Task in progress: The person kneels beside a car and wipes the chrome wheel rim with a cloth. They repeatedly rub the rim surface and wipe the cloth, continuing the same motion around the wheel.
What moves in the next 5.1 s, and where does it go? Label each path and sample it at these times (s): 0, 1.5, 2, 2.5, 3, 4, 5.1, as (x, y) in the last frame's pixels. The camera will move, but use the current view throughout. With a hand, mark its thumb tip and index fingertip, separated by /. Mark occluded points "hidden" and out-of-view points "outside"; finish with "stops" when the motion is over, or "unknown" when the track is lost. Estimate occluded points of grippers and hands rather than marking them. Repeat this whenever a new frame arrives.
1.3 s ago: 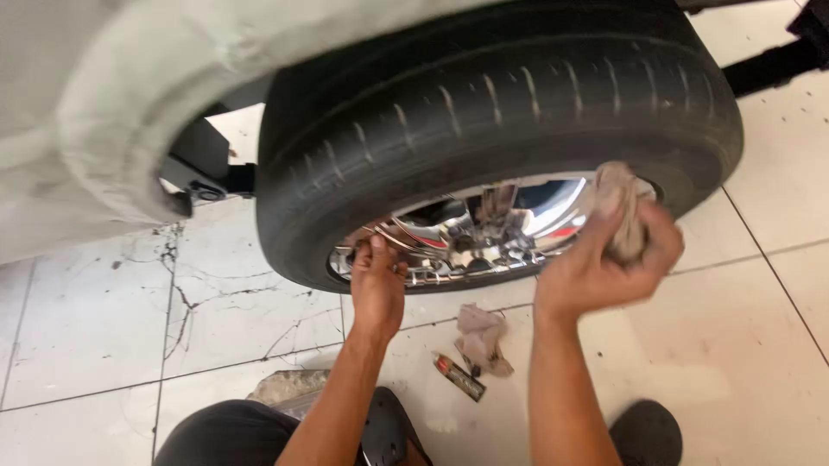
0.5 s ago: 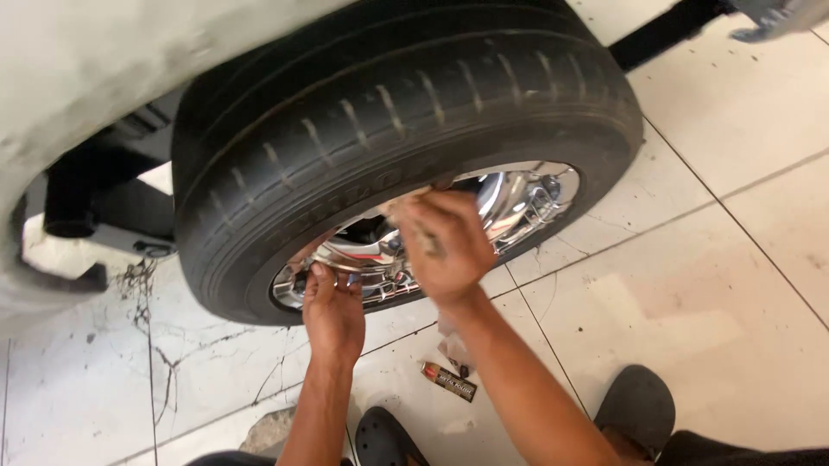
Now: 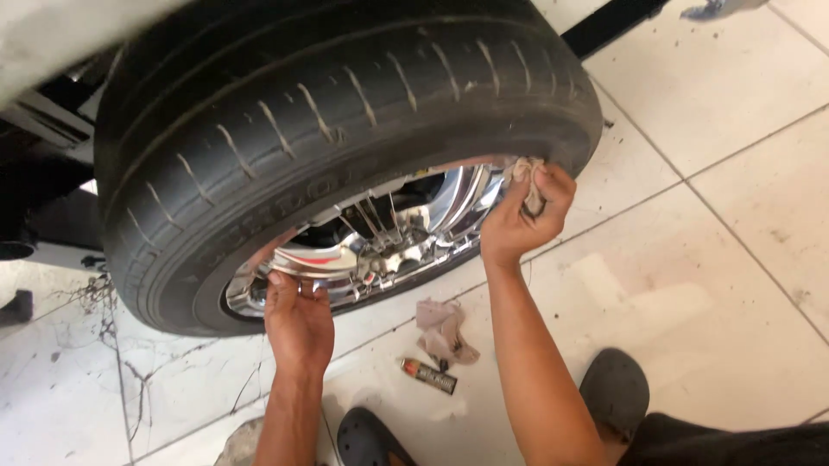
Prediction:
small beige polishing cloth: (527, 184) (464, 263) (453, 257) (441, 251) (453, 244) (472, 229) (461, 246)
left hand: (276, 267)/(285, 254) (257, 268)/(272, 253) (237, 260)/(254, 254) (242, 260)/(259, 252) stops
right hand: (526, 172)/(537, 169) (471, 257)/(466, 224) (482, 246)/(468, 213) (448, 255)/(440, 245) (463, 254)/(454, 236) (485, 251)/(472, 221) (481, 255)/(484, 236)

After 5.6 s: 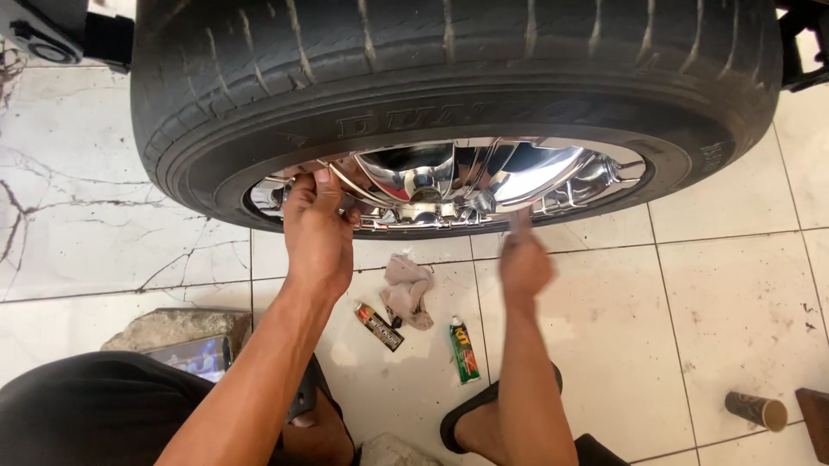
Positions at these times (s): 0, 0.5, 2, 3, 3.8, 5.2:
small beige polishing cloth: (517, 223) (501, 228) (469, 218) (459, 252) (465, 224) (369, 235)
left hand: (320, 170)/(339, 172) (321, 172)/(338, 171) (319, 163)/(335, 168) (311, 161)/(325, 159) (313, 166)/(332, 168) (310, 172)/(327, 168)
right hand: (507, 237)/(513, 213) (489, 243)/(487, 215) (469, 248)/(488, 208) (477, 259)/(480, 245) (478, 218)/(464, 235) (379, 228)/(374, 232)

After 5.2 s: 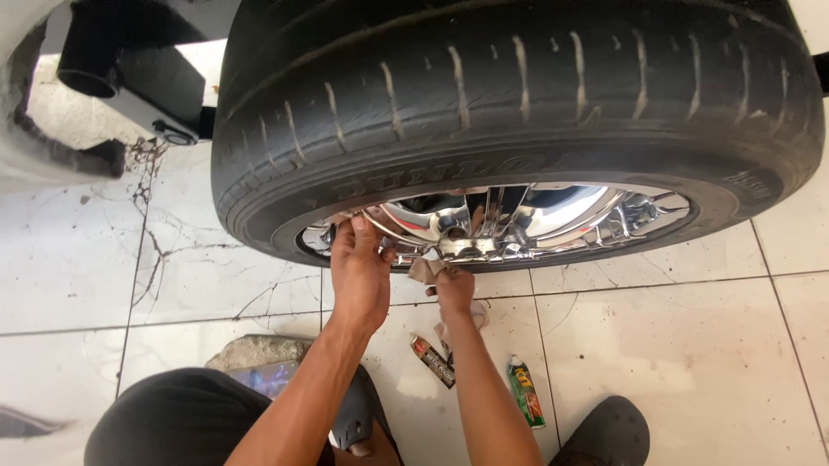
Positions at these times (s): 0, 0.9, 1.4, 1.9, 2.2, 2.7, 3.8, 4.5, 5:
small beige polishing cloth: (426, 271) (414, 278) (411, 273) (408, 269) (410, 269) (409, 269) (412, 305) (460, 281) (427, 281)
right hand: (436, 264)/(432, 268) (425, 258)/(422, 263) (422, 259)/(417, 263) (419, 256)/(418, 260) (418, 256)/(418, 262) (419, 255)/(419, 258) (418, 305)/(412, 307) (465, 285)/(455, 283) (423, 276)/(411, 280)

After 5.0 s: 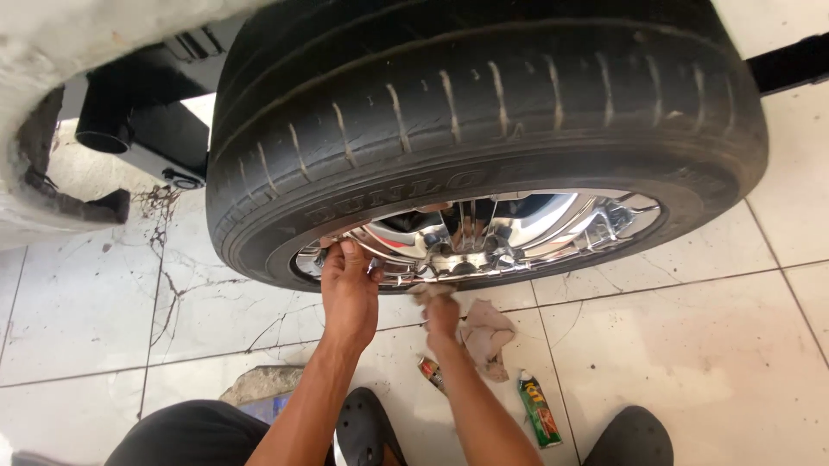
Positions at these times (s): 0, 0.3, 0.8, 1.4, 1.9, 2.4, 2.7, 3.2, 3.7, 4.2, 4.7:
small beige polishing cloth: (429, 294) (395, 301) (419, 285) (426, 287) (426, 288) (427, 287) (427, 287) (443, 309) (470, 274) stops
right hand: (424, 289)/(413, 294) (401, 303)/(391, 312) (432, 273)/(426, 287) (441, 270)/(429, 281) (446, 269)/(429, 282) (443, 272)/(428, 283) (441, 269)/(422, 282) (447, 304)/(439, 307) (470, 270)/(466, 263) (472, 278)/(477, 266) (479, 286)/(477, 258)

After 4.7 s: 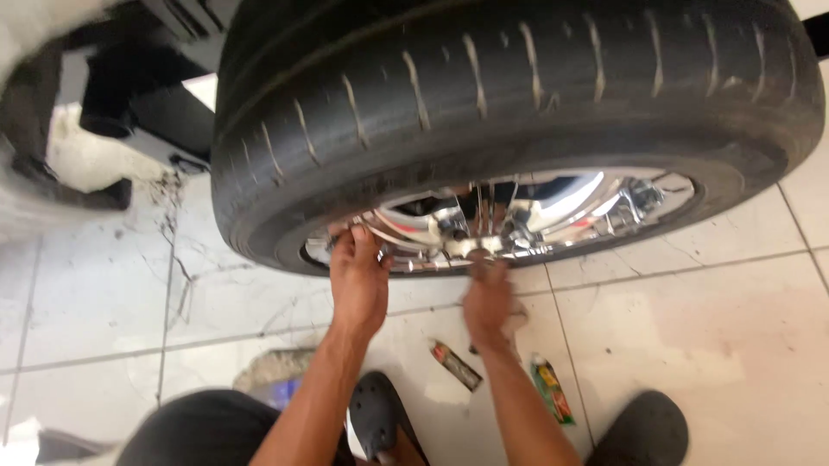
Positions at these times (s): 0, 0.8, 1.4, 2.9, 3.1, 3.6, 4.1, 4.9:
small beige polishing cloth: (481, 263) (466, 268) (465, 266) (465, 265) (465, 265) (470, 277) (468, 270) (456, 262)
right hand: (491, 275)/(489, 246) (461, 283)/(470, 246) (460, 284)/(468, 249) (458, 283)/(466, 254) (457, 282)/(464, 255) (464, 282)/(460, 271) (463, 262)/(460, 271) (458, 251)/(460, 261)

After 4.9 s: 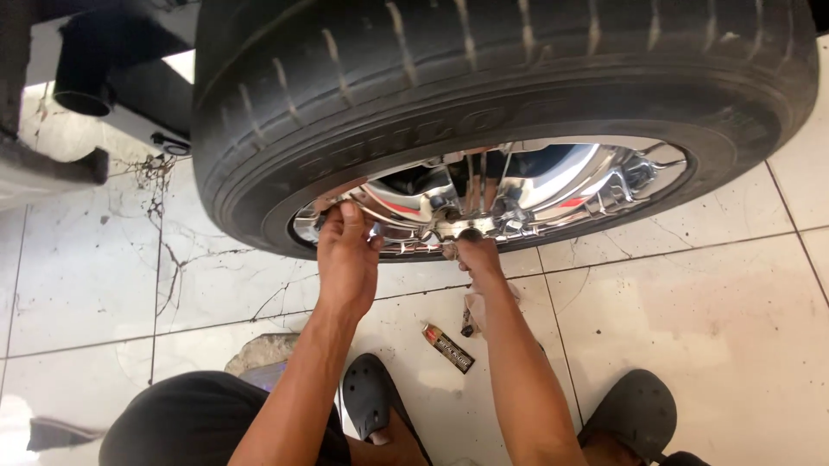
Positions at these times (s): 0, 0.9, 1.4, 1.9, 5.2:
small beige polishing cloth: (451, 250) (449, 250) (450, 251) (461, 273) hidden
left hand: (346, 203)/(362, 200) (346, 202)/(362, 203) (345, 203)/(361, 201) (345, 206)/(361, 208) (418, 199)/(429, 194)
right hand: (453, 239)/(455, 249) (457, 237)/(456, 250) (455, 238)/(457, 249) (459, 257)/(459, 272) unknown

